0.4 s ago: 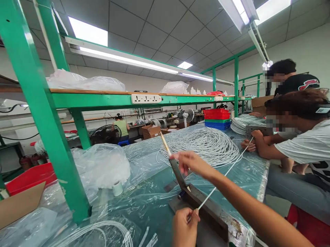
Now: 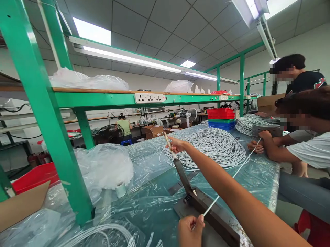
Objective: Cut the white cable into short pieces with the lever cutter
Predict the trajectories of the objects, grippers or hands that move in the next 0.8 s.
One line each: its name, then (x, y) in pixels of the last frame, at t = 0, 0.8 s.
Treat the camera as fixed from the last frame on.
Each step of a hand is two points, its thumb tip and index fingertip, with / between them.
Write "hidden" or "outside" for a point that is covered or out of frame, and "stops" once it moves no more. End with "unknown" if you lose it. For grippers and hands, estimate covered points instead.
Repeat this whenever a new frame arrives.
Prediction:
cutter lever with wooden handle: (173, 154) (232, 182)
long white cable: (232, 178) (229, 189)
left hand: (204, 211)/(206, 231) (204, 220)/(201, 233)
right hand: (168, 136)/(167, 148) (235, 168)/(231, 179)

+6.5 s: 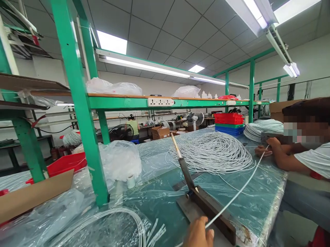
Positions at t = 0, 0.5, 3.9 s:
long white cable: (238, 193) (232, 187) hidden
left hand: (208, 231)/(206, 215) (207, 212)/(209, 225) (169, 192)/(178, 199)

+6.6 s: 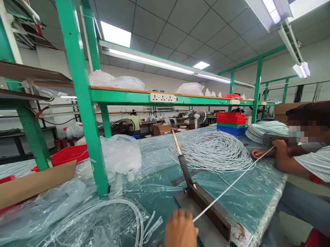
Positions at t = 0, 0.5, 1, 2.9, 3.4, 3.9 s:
cutter lever with wooden handle: (180, 153) (180, 153) (180, 151) hidden (185, 148) (177, 153)
long white cable: (229, 187) (239, 175) (237, 180) (236, 181) hidden hidden
cut white cable piece: hidden hidden hidden (190, 213) (183, 205) (175, 196)

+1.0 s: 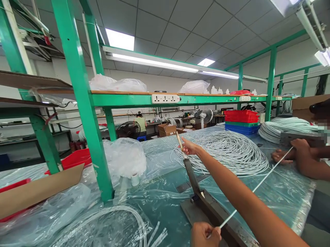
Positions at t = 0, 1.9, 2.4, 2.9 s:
cut white cable piece: hidden (197, 230) (189, 222) (179, 213)
left hand: (217, 226)/(221, 239) (201, 211)/(206, 223) unknown

